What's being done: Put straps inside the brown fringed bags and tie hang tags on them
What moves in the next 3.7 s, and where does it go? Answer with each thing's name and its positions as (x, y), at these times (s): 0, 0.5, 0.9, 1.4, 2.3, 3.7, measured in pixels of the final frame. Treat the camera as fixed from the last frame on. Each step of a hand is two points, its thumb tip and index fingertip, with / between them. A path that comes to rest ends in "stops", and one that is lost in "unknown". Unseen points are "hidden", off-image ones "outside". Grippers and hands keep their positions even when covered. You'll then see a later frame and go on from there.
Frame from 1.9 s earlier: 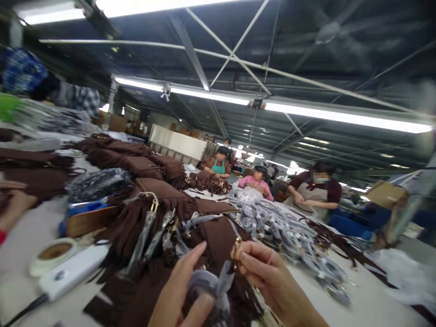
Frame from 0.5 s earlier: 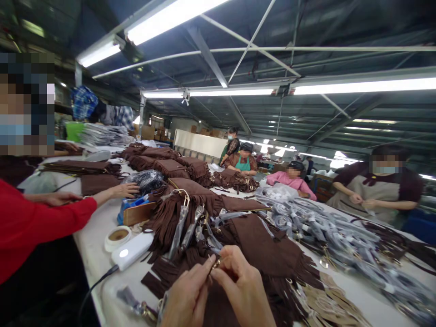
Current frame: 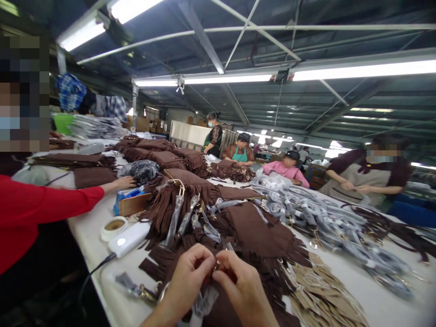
plastic-wrapped coiled strap with gold clasps: (203, 303) outside outside outside outside outside
brown fringed bag: (221, 307) (221, 307) (221, 307) (223, 294) (219, 291) (212, 275)
left hand: (214, 256)/(211, 270) (250, 262)/(253, 276) (257, 261)/(263, 275) (211, 321)/(210, 319) (213, 283)/(229, 281) (228, 304)/(238, 302)
right hand: (221, 272)/(218, 270) (237, 276)/(235, 288) (264, 296)/(262, 316) unknown

